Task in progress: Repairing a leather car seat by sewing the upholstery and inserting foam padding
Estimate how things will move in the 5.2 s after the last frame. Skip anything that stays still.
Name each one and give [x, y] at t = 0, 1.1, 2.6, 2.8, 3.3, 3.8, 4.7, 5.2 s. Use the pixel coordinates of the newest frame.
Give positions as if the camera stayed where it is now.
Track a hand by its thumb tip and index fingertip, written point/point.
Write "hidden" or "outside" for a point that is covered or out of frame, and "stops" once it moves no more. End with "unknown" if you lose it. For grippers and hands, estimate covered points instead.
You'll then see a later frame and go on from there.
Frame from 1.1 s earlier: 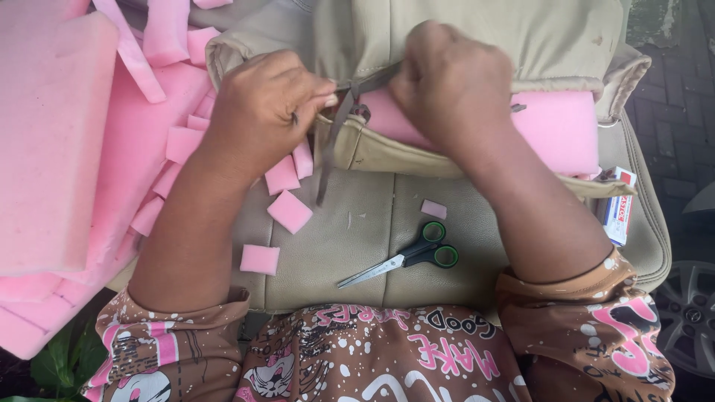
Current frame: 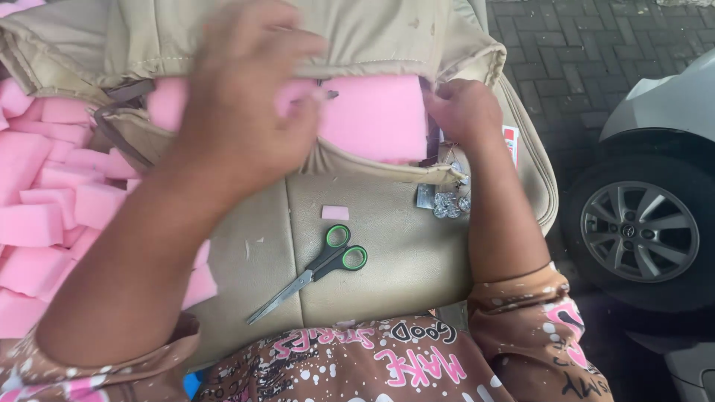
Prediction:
grey fabric tie strap: [430, 98] [461, 104] [487, 102] [487, 73] [461, 89] [464, 81] [459, 101] [455, 106]
beige leather seat cover: [302, 39] [289, 41] [292, 52] [294, 53] [287, 49] [288, 53] [279, 51] [280, 53]
left hand: [306, 92]/[312, 45] [464, 81]/[451, 96] [474, 114]/[452, 119] [468, 86]/[443, 97] [460, 89]/[438, 100] [456, 89]/[434, 98] [455, 138]/[426, 139] [458, 129]/[415, 126]
right hand: [424, 86]/[444, 116] [473, 100]/[478, 95] [504, 112]/[496, 104] [442, 170]/[436, 160] [451, 114]/[457, 120] [443, 175]/[420, 175] [461, 119]/[487, 121] [434, 152]/[426, 147]

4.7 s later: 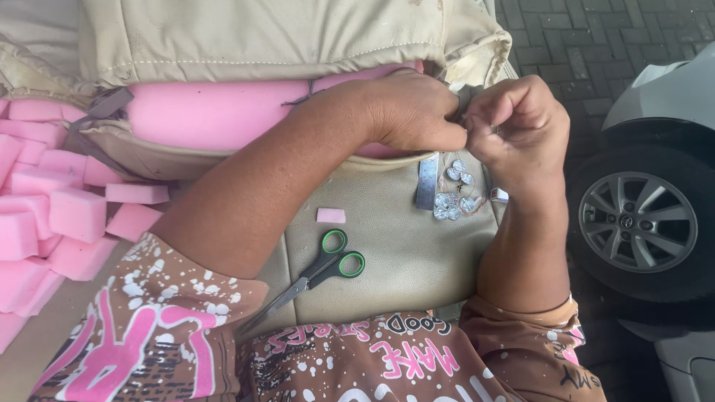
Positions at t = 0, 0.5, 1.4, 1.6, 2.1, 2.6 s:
grey fabric tie strap: [466, 98] [460, 102] [476, 99] [473, 107] [480, 119] [452, 122]
left hand: [460, 137]/[428, 136] [463, 127]/[417, 122] [452, 115]/[429, 119] [447, 117]/[444, 109] [448, 114]/[450, 122] [454, 108]/[448, 115]
right hand: [467, 119]/[497, 122] [436, 151]/[428, 145] [501, 100]/[493, 99] [500, 118]/[491, 118] [502, 129]/[496, 130] [454, 140]/[457, 139]

